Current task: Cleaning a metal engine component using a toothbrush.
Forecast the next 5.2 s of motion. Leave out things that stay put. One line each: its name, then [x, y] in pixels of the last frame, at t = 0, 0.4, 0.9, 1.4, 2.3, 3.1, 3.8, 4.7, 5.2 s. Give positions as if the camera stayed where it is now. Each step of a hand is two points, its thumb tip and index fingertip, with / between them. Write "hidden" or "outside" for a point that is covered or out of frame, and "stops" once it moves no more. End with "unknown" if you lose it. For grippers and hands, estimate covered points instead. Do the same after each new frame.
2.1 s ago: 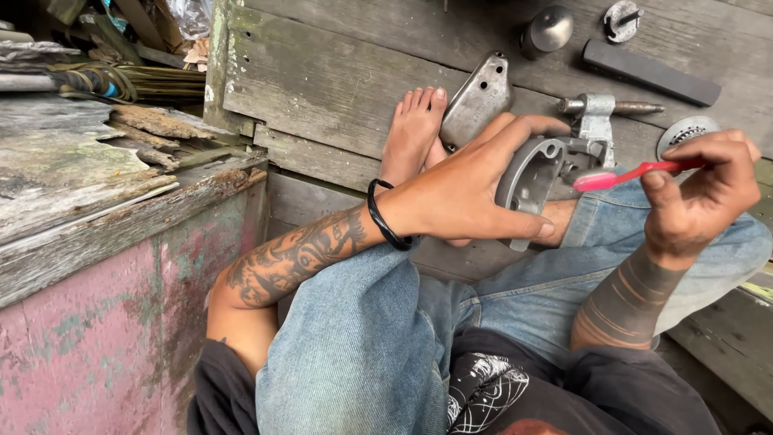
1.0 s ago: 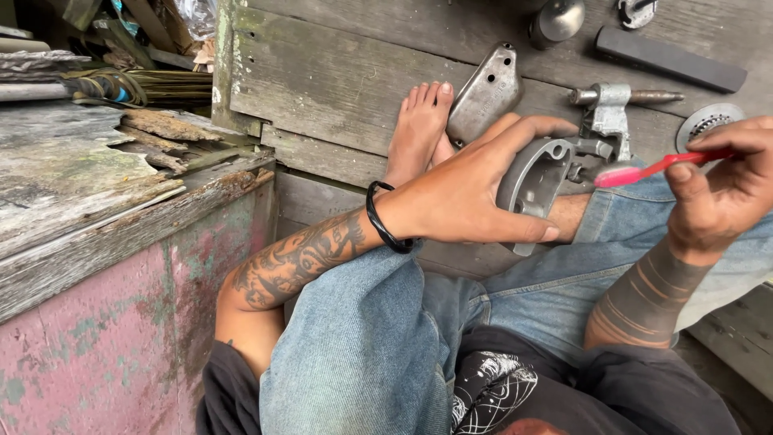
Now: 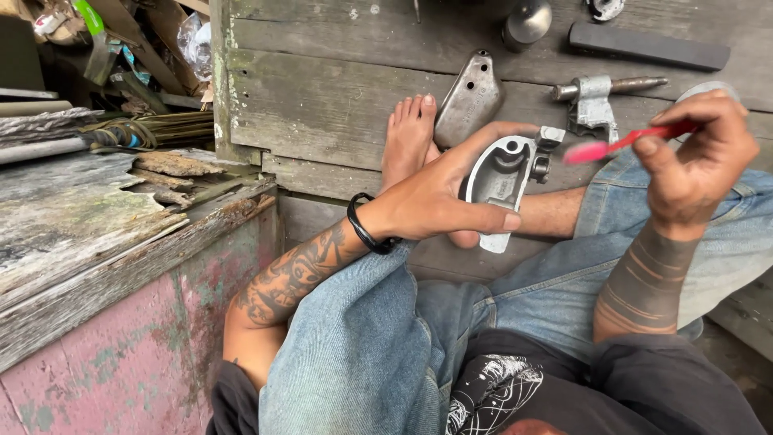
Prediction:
gray cast metal engine housing: [505, 181] [499, 180] [498, 178] [499, 174] [497, 161] [500, 164] [495, 159] [493, 162] [513, 194]
pink-red toothbrush: [630, 139] [634, 145] [632, 137] [623, 145] [608, 142] [594, 158] [591, 169] [595, 181] [564, 190]
left hand: [516, 220]/[535, 138] [507, 215]/[523, 135] [502, 214]/[530, 130] [507, 211]/[528, 128] [523, 220]/[516, 95] [527, 229]/[515, 89] [527, 213]/[508, 85] [516, 238]/[478, 107] [523, 262]/[505, 145]
right hand: [639, 141]/[661, 125] [640, 141]/[662, 124] [637, 142]/[662, 124] [629, 151]/[658, 134] [615, 141]/[657, 135] [600, 152]/[619, 141] [593, 172]/[636, 153] [604, 178]/[608, 159] [571, 186]/[564, 184]

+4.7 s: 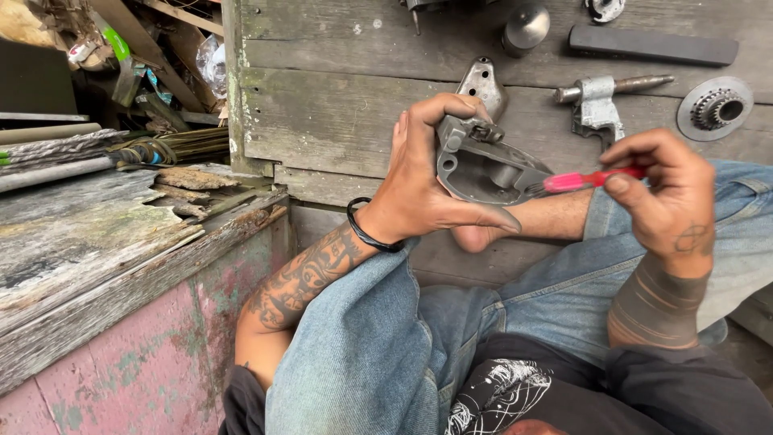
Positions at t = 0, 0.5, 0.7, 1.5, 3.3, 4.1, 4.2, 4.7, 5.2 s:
gray cast metal engine housing: [486, 163] [506, 193] [507, 197] [504, 207] [510, 175] [508, 174] stops
pink-red toothbrush: [597, 179] [565, 189] [569, 190] [750, 186] [681, 207] [586, 206] [596, 210] [586, 198] [576, 187]
left hand: [512, 237]/[468, 110] [520, 260]/[495, 146] [520, 251]/[497, 152] [505, 260]/[490, 157] [476, 180]/[489, 154] [498, 197]/[501, 143] [494, 199]/[499, 143] [495, 177]/[492, 144] [511, 205]/[498, 141]
right hand: [605, 176]/[609, 157] [571, 185]/[565, 183] [578, 188]/[570, 184] [761, 191]/[730, 181] [739, 225]/[732, 210] [622, 220]/[624, 204] [645, 221]/[641, 209] [623, 211]/[619, 195] [604, 190]/[601, 179]

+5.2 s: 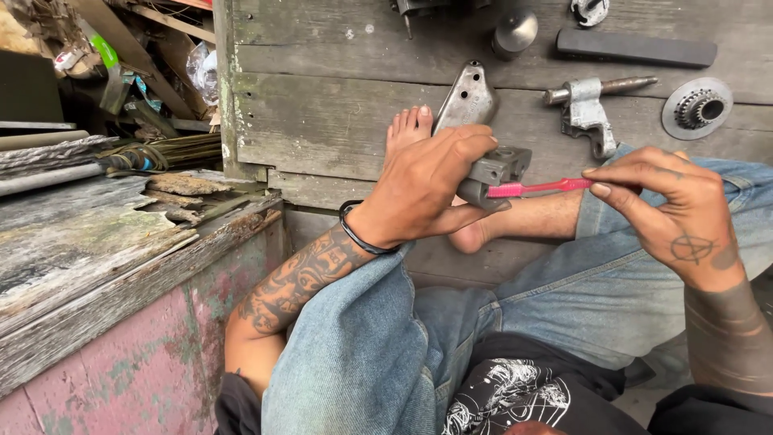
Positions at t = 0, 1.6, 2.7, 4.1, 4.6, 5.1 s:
gray cast metal engine housing: [495, 175] [486, 183] [495, 184] [485, 169] [487, 165] [479, 160]
pink-red toothbrush: [565, 185] hidden [579, 202] [543, 163] [538, 160] hidden
left hand: [504, 203]/[490, 141] [489, 202]/[466, 155] [491, 210]/[489, 166] [493, 186]/[469, 143] [498, 187]/[476, 135] [488, 192]/[467, 136]

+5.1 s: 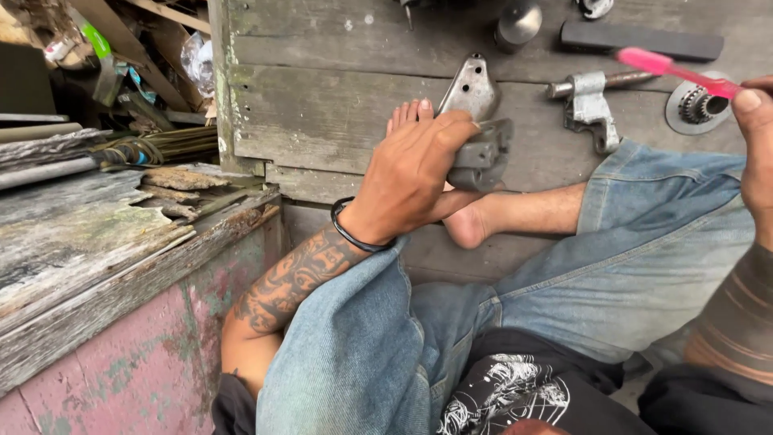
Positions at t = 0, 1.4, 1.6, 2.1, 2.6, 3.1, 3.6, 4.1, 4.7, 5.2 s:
gray cast metal engine housing: [482, 156] [489, 195] [491, 189] [484, 180] [478, 189] [470, 198] [457, 217] [448, 213] [445, 201] [452, 195]
pink-red toothbrush: hidden [604, 217] [569, 212] [554, 208] [563, 215] [592, 168] [549, 195] [541, 189] [557, 172] [543, 180]
left hand: [491, 189]/[470, 132] [490, 241]/[463, 159] [496, 222]/[473, 157] [490, 216]/[476, 150] [490, 239]/[470, 143] [475, 237]/[480, 160] [453, 211]/[490, 156] [456, 167]/[427, 134] [469, 176]/[429, 134] [460, 145]/[432, 119]

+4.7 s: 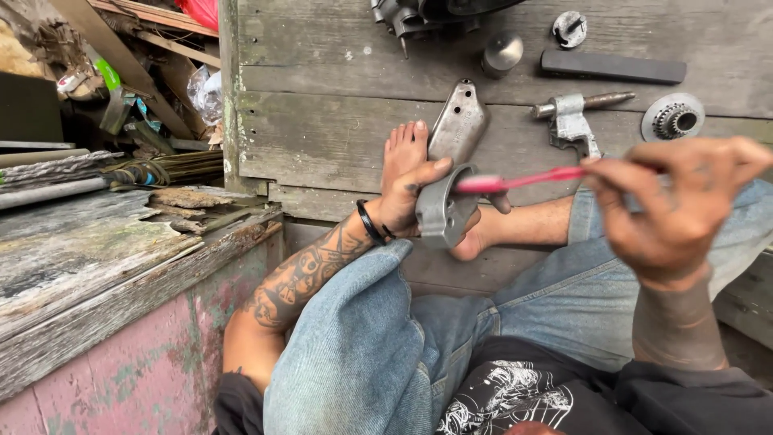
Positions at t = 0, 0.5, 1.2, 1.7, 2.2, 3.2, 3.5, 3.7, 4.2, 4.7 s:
gray cast metal engine housing: [447, 208] [453, 203] [460, 204] [464, 207] [440, 192] [455, 208] [447, 216] [443, 217] [478, 189] [494, 196]
pink-red toothbrush: [548, 176] [536, 184] [540, 180] [544, 181] [551, 178] [567, 172] [598, 155] [563, 165] [586, 161] [532, 181]
left hand: [469, 184]/[430, 147] [459, 156]/[433, 134] [463, 156]/[442, 145] [472, 163]/[432, 137] [446, 168]/[426, 130] [479, 201]/[432, 141] [455, 182]/[472, 158] [458, 207]/[443, 136] [461, 198]/[492, 140] [486, 219]/[494, 140]
right hand: [583, 172]/[590, 161] [590, 170]/[580, 172] [583, 166]/[593, 164] [572, 174]/[588, 168] unknown

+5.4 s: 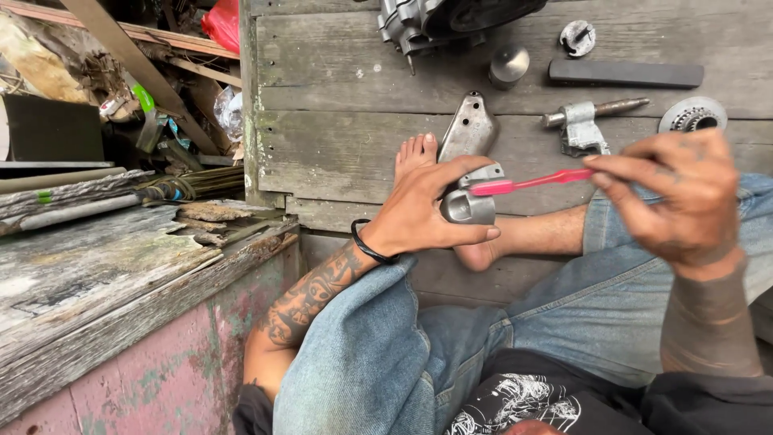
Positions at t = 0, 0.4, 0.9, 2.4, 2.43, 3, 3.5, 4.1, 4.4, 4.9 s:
pink-red toothbrush: [551, 179] [539, 181] [566, 167] [562, 178] [562, 179] [615, 149] [609, 175] [593, 190] stops
left hand: [492, 234]/[489, 166] [491, 231]/[487, 163] [492, 231]/[488, 168] [485, 229]/[498, 168] [486, 229]/[498, 168] [490, 228]/[500, 168] [496, 226]/[506, 172] [490, 221]/[502, 170] stops
right hand: [590, 171]/[586, 166] [577, 170]/[574, 165] [602, 161]/[599, 156] [592, 162]/[598, 167] [591, 162]/[597, 168] [649, 144]/[648, 147] [646, 177]/[644, 175] [631, 180]/[634, 182] stops

